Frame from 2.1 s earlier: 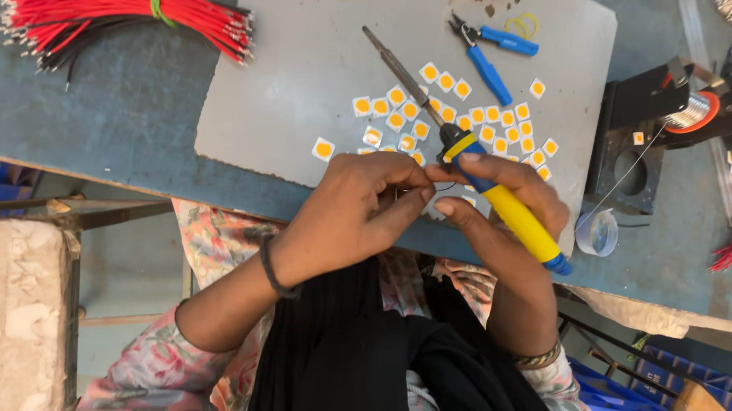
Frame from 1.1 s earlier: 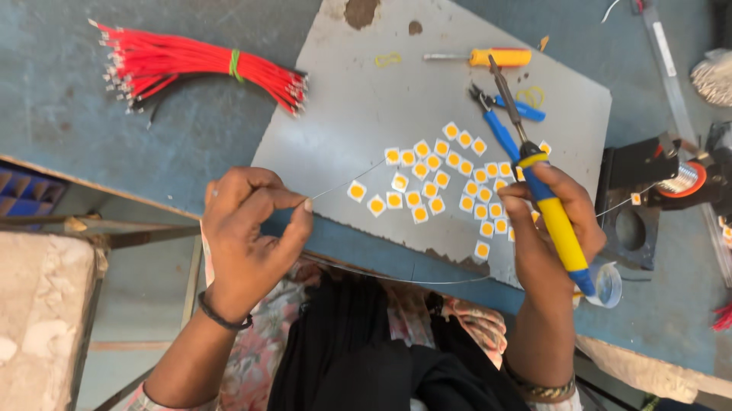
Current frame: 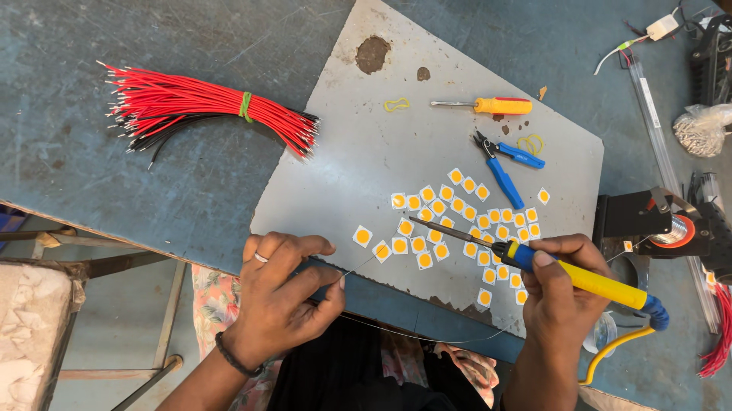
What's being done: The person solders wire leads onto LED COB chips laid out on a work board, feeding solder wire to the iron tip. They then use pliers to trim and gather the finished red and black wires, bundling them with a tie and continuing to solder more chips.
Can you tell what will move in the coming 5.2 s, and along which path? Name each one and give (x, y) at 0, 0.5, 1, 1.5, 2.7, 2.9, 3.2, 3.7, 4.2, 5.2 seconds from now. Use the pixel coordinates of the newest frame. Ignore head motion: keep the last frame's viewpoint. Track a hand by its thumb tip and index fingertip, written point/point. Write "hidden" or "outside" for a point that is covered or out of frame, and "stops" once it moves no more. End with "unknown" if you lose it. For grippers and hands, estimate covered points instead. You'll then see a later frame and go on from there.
yellow and blue soldering iron: (540, 264) (524, 260) (517, 262) (516, 259) (546, 296) (546, 296) (560, 311) (552, 306) (556, 303) (539, 312)
thin silver solder wire: (406, 335) (395, 330) (394, 324) (393, 320) (411, 352) (412, 352) (419, 362) (422, 355) (421, 354) (414, 370)
left hand: (332, 280)/(330, 281) (325, 273)/(320, 275) (325, 265)/(320, 267) (325, 257)/(322, 259) (339, 294)/(339, 294) (342, 293)/(342, 290) (352, 309)/(353, 306) (357, 301)/(357, 297) (357, 296)/(357, 293) (336, 313)/(332, 312)
right hand: (544, 255)/(546, 248) (522, 256)/(524, 244) (512, 261)/(515, 249) (513, 257)/(515, 245) (547, 293)/(541, 281) (546, 292)/(542, 280) (568, 310)/(560, 295) (554, 301)/(549, 289) (561, 300)/(554, 288) (540, 312)/(536, 297)

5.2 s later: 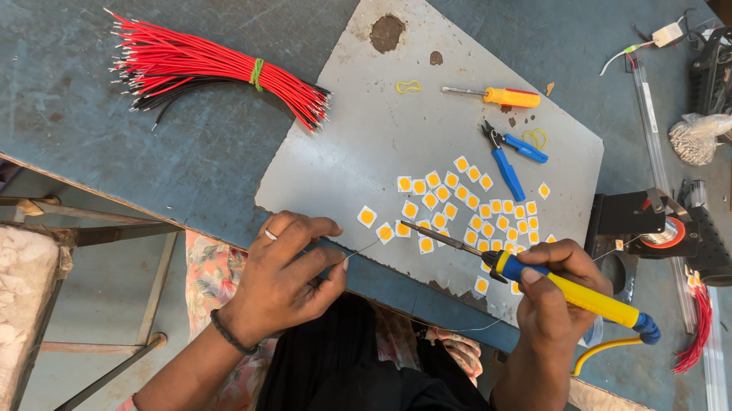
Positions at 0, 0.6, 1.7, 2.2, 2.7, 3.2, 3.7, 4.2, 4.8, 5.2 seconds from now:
yellow and blue soldering iron: (534, 275) (530, 271) (529, 269) (532, 264) (555, 292) (578, 302) (579, 300) (579, 297) (589, 318) (591, 317)
thin silver solder wire: (412, 320) (408, 314) (407, 312) (408, 310) (425, 332) (459, 335) (471, 342) (472, 342) (479, 341) (488, 337)
left hand: (337, 262)/(333, 260) (338, 254)/(332, 256) (334, 254)/(333, 254) (340, 249)/(336, 248) (358, 275)/(357, 274) (399, 284)/(396, 283) (408, 283)/(403, 282) (411, 281)/(409, 277) (419, 294)/(416, 289) (429, 292)/(428, 288)
right hand: (535, 275)/(531, 262) (530, 270)/(526, 255) (530, 267)/(527, 252) (536, 262)/(530, 249) (564, 291)/(557, 276) (584, 303)/(575, 291) (582, 298)/(574, 284) (583, 295)/(573, 279) (594, 318)/(584, 304) (594, 316)/(587, 302)

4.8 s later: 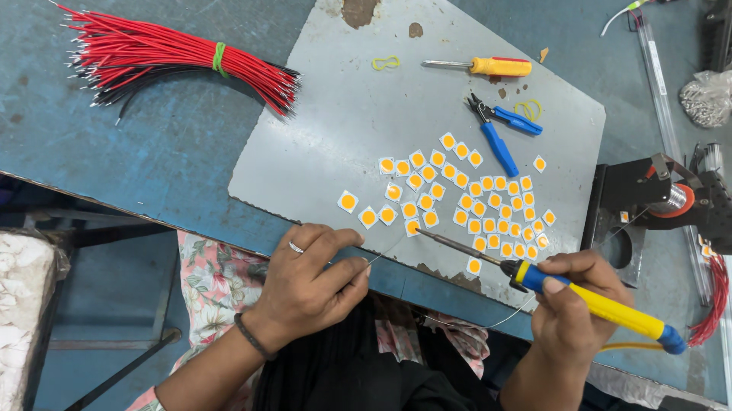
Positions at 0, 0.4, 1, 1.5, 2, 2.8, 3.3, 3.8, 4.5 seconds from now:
yellow and blue soldering iron: (556, 287) (557, 285) (556, 287) (497, 260) (483, 249) (470, 242) (465, 239) (474, 249) (461, 260)
thin silver solder wire: (426, 316) (435, 311) (423, 314) (386, 313) (378, 306) (363, 303) stops
left hand: (362, 271)/(357, 266) (373, 268)/(369, 264) (359, 260)/(354, 255) (311, 247)/(305, 243) (306, 239)/(301, 234) (292, 232)/(286, 228) (292, 229)/(286, 227) (288, 237)/(281, 237) (289, 245)/(283, 245)
right hand: (559, 285)/(551, 273) (559, 284)/(553, 269) (560, 286)/(552, 273) (496, 256)/(494, 241) (478, 246)/(479, 229) (470, 236)/(468, 226) (462, 235)/(462, 219) (472, 244)/(470, 231) (458, 256)/(458, 240)

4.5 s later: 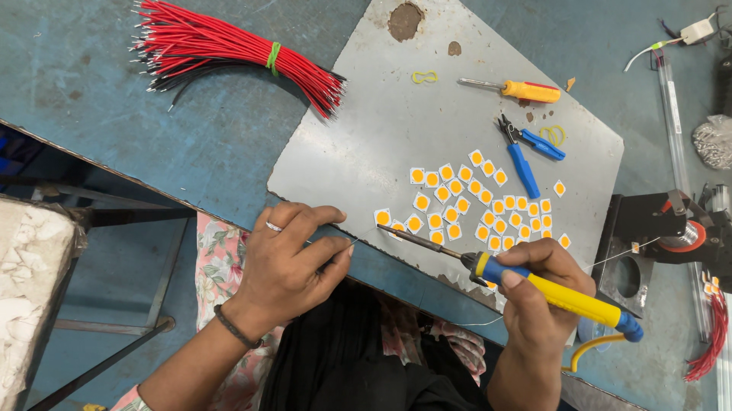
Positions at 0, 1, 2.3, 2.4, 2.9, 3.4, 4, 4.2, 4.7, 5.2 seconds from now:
yellow and blue soldering iron: (515, 279) (546, 301) (549, 303) (549, 303) (549, 299) (542, 303) (553, 299) (534, 289) (509, 276) (534, 286)
thin silver solder wire: (419, 313) (432, 327) (436, 328) (433, 328) (420, 316) (418, 312) stops
left hand: (346, 249)/(341, 248) (384, 265)/(380, 261) (385, 266)/(380, 262) (377, 270)/(371, 263) (351, 259)/(346, 255) (347, 249)/(344, 246) (343, 246)/(339, 246) stops
right hand: (513, 275)/(511, 259) (548, 298)/(543, 284) (548, 300)/(545, 287) (547, 300)/(544, 287) (549, 298)/(546, 283) (539, 305)/(538, 288) (551, 297)/(549, 282) (536, 288)/(534, 273) (505, 274)/(506, 260) (539, 287)/(535, 271)

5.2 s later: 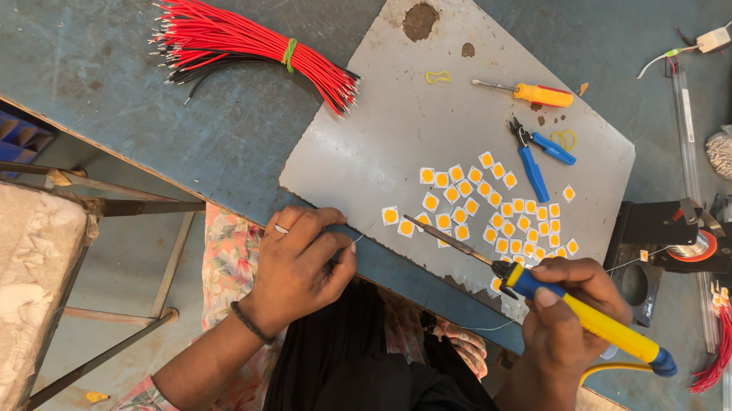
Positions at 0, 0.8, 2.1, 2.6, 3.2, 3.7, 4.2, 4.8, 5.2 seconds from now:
yellow and blue soldering iron: (546, 295) outside outside outside outside hidden hidden hidden hidden
thin silver solder wire: (423, 311) outside (596, 405) stops
bundle of red and black wires with green tie: (257, 45) (257, 45) (257, 45) (257, 45) (257, 45) (257, 45) (253, 74) (186, 265) (350, 327)
left hand: (347, 246)/(343, 246) outside (625, 395)/(644, 365) unknown
right hand: (551, 295)/(547, 279) outside outside outside outside (673, 403)/(670, 402) (638, 391)/(629, 369) outside (424, 401)/(423, 353)

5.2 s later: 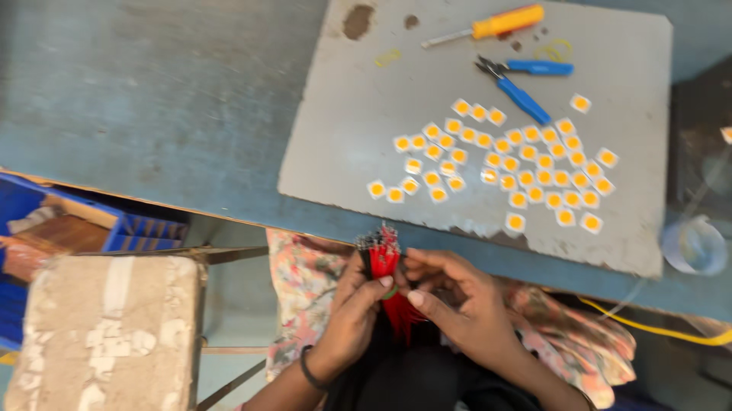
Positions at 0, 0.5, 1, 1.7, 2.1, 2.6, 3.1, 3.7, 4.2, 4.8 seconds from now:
bundle of red and black wires with green tie: (389, 280) (384, 256) (395, 261) (403, 261) (404, 260) (405, 254) (409, 256) (417, 287) (395, 311) (372, 292)
left hand: (383, 279)/(391, 259) (374, 252)/(388, 229) (383, 261)/(389, 241) (396, 265)/(399, 239) (399, 266)/(401, 239) (401, 265)/(402, 243) (410, 255)/(412, 244) (422, 276)/(422, 272) (381, 278)/(389, 276) (378, 276)/(382, 270)
right hand: (415, 297)/(411, 258) (391, 262)/(396, 232) (403, 276)/(410, 253) (413, 268)/(415, 247) (411, 270)/(415, 249) (412, 263)/(414, 243) (416, 262)/(421, 251) (424, 281)/(428, 277) (417, 306)/(417, 296) (408, 299)/(402, 292)

